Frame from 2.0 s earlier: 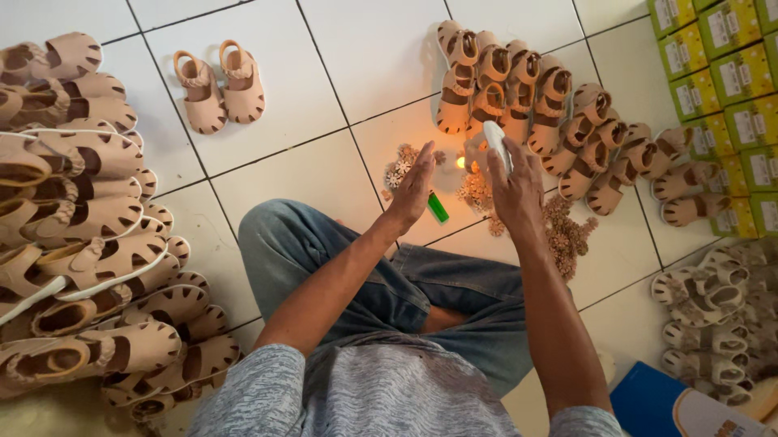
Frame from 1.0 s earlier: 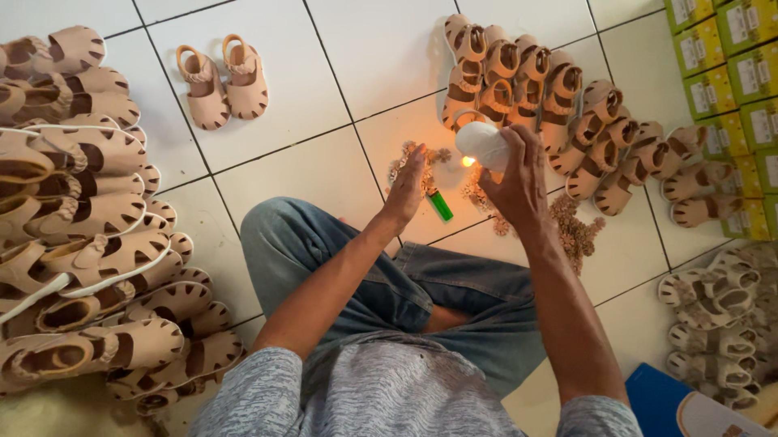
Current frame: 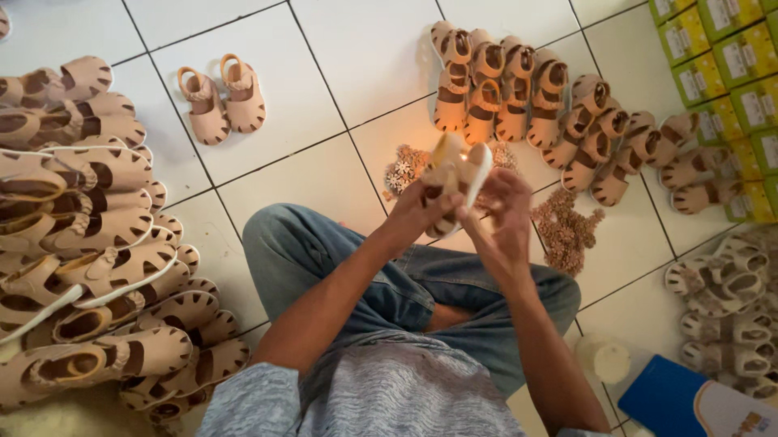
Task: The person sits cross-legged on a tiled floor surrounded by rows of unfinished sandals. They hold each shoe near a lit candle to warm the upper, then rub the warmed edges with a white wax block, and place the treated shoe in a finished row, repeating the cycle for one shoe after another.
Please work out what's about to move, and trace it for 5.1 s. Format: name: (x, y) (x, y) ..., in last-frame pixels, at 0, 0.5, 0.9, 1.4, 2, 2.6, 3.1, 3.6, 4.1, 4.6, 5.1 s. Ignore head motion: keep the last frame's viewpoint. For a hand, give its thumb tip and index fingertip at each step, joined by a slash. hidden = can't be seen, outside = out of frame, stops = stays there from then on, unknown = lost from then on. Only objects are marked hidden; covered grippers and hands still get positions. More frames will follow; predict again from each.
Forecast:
tan sandal with white sole: (456, 180) (458, 209) (458, 233) (471, 228) (483, 245) (482, 241) (458, 225) (379, 186) (347, 160) stops
tan sandal with white sole: (243, 95) (243, 95) (243, 95) (243, 95) (243, 95) (243, 95) (243, 95) (243, 95) (246, 86) (438, 190) (510, 143)
left hand: (456, 199)/(457, 186) (472, 222)/(463, 195) (431, 210)/(467, 219) (466, 239)/(465, 202) (479, 274)/(481, 213) (475, 257)/(482, 218) (452, 239)/(458, 198) (309, 134)/(302, 122) (266, 95)/(251, 79) (424, 191)/(432, 189) (430, 158)/(431, 144)
right hand: (461, 210)/(498, 171) (485, 201)/(475, 193) (505, 223)/(493, 217) (494, 235)/(492, 211) (495, 237)/(498, 233) (493, 248)/(493, 230) (474, 231)/(485, 206) (396, 168)/(401, 163) (405, 219)/(406, 203) (453, 201)/(459, 173) (518, 158)/(525, 139)

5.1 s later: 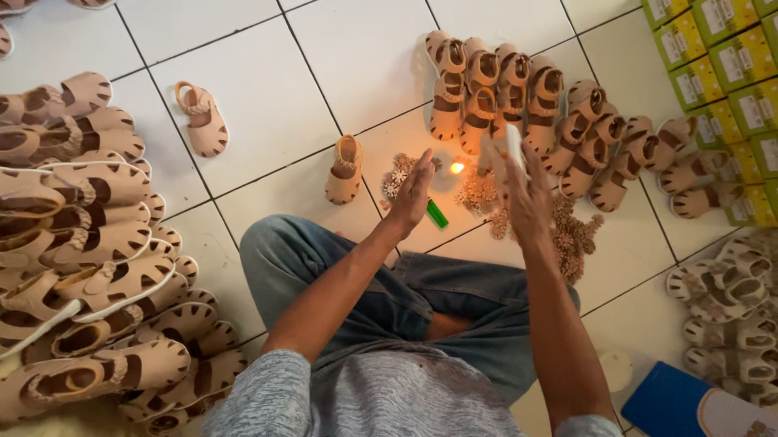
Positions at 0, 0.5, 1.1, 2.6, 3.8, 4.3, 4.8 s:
tan sandal with white sole: (506, 152) (497, 155) (496, 168) (455, 233) (446, 240) (469, 246) (472, 246)
left hand: (427, 167)/(428, 152) (432, 172)/(436, 155) (428, 173)/(433, 159) (456, 236)/(459, 216) (435, 236)/(448, 210) (460, 269)/(463, 217) (465, 262)/(468, 216)
right hand: (514, 166)/(521, 146) (498, 160)/(512, 139) (487, 194)/(525, 150) (498, 210)/(496, 203) (486, 243)/(483, 229) (470, 244)/(480, 230) (475, 257)/(490, 230)

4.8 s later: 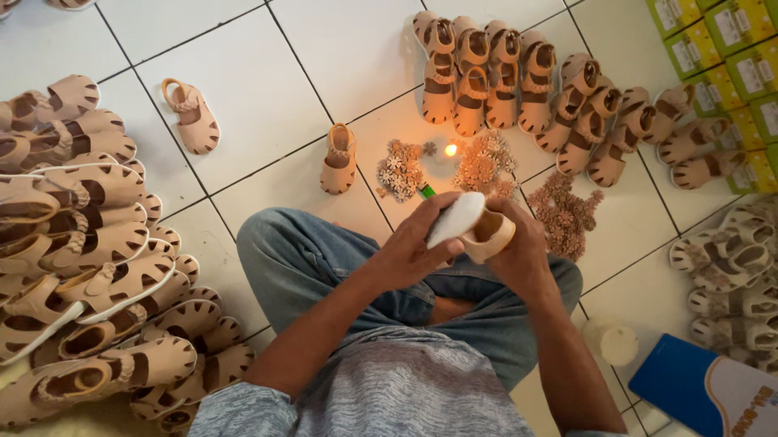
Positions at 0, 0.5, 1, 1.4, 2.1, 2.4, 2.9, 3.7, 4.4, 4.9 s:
tan sandal with white sole: (338, 159) (338, 159) (338, 159) (338, 155) (403, 191) (403, 208) (347, 134) (398, 35) stops
tan sandal with white sole: (468, 226) (468, 234) (427, 208) (445, 214) (484, 212) (458, 231) (408, 196) (394, 96) (407, 89) (407, 89)
tan sandal with white sole: (192, 118) (192, 118) (192, 118) (192, 118) (192, 118) (192, 118) (192, 118) (192, 118) (192, 118) (229, 121)
left hand: (462, 243)/(463, 197) (459, 248)/(469, 210) (411, 199)/(428, 182) (361, 162)/(328, 154) (371, 217)/(391, 182) (382, 230)/(403, 216) (383, 173)/(363, 154) (400, 59)/(379, 38) (234, 99)/(186, 63) (241, 110)/(241, 124)
right hand: (473, 239)/(487, 210) (489, 234)/(487, 217) (440, 239)/(442, 212) (435, 239)/(441, 211) (491, 241)/(503, 190) (473, 263)/(479, 210) (399, 234)/(431, 184) (514, 250)/(539, 223) (474, 225)/(488, 194) (463, 237)/(470, 209)

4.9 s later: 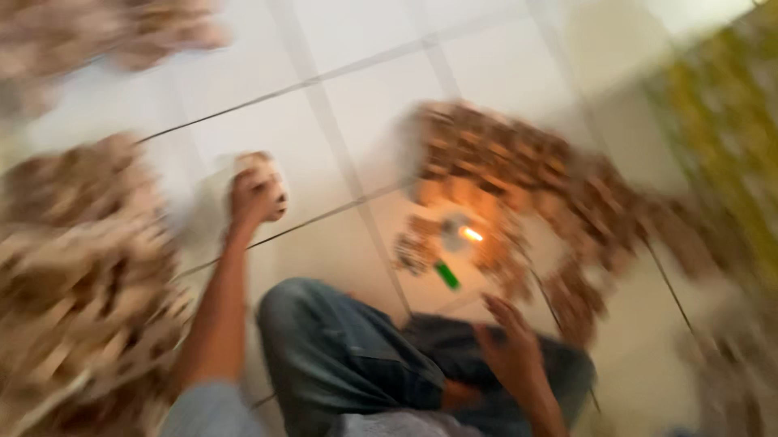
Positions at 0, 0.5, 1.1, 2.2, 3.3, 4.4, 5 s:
tan sandal with white sole: (259, 186) (456, 313) (508, 332) (510, 230) (494, 233) (467, 298) (476, 323)
left hand: (270, 174)/(268, 185) (431, 300)/(433, 293) (450, 279)/(462, 265) (431, 232)/(435, 212) (419, 231)/(424, 215) (476, 321)/(462, 299) (483, 314)/(483, 307)
right hand: (477, 324)/(486, 297) (462, 326)/(461, 300) (530, 329)/(487, 316) (509, 236)/(522, 219) (501, 252)/(512, 217) (490, 298)/(489, 289) (509, 305)/(501, 307)

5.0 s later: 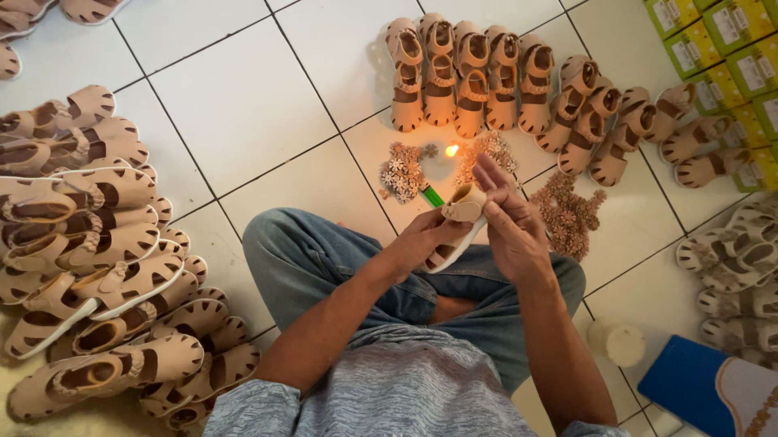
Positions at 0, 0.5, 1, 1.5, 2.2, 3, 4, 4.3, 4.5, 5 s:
tan sandal with white sole: (456, 226) (447, 236) (434, 224) (459, 230) (460, 230) (426, 259) (431, 238) (426, 243) (419, 246) (427, 245)
tan sandal with white sole: (709, 168) (709, 168) (709, 168) (709, 168) (709, 168) (709, 168) (709, 168) (709, 168) (709, 168) (675, 200)
left hand: (467, 223)/(470, 222) (439, 227)/(456, 222) (416, 204)/(438, 198) (453, 246)/(459, 207) (451, 230)/(458, 203) (426, 221)/(457, 245) (435, 233)/(433, 210) (420, 250)/(419, 219) (422, 256)/(419, 221) (421, 241)/(418, 219)
right hand: (489, 206)/(481, 208) (478, 219)/(466, 226) (469, 219)/(470, 208) (467, 243)/(472, 217) (471, 241)/(470, 227) (456, 261)/(450, 253) (584, 246)/(592, 236) (646, 203)/(672, 200) (665, 182)/(701, 178) (624, 212)/(657, 210)

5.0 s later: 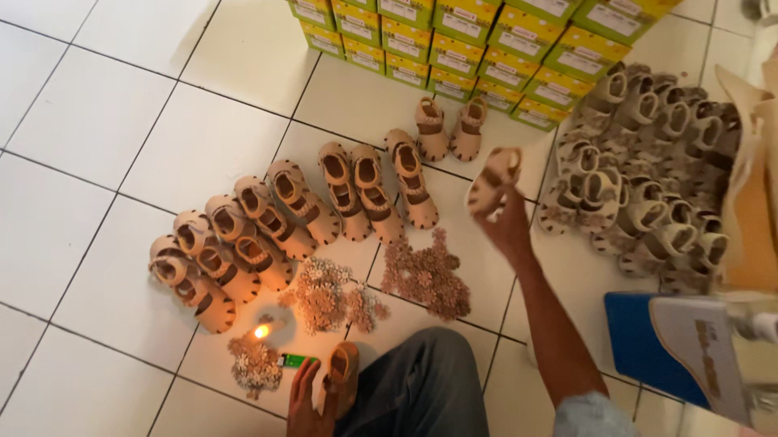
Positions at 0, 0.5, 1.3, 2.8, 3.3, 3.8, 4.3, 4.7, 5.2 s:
tan sandal with white sole: (494, 182) (345, 374) (296, 300) (273, 284) (271, 292) (250, 319) outside outside (260, 425)
left hand: (331, 380)/(315, 361) (314, 339)/(343, 322) (249, 339)/(254, 303) (236, 314)/(248, 286) (230, 319)/(246, 291) (243, 342)/(257, 306) (281, 429)/(281, 390) (271, 434)/(292, 385) (253, 408)/(278, 363)
right hand: (472, 214)/(495, 191) (377, 414)/(370, 364) (309, 290)/(306, 258) (298, 303)/(286, 256) (309, 285)/(270, 268) (283, 337)/(276, 286) (274, 383)/(272, 388) (271, 405)/(258, 415) (294, 380)/(295, 368)

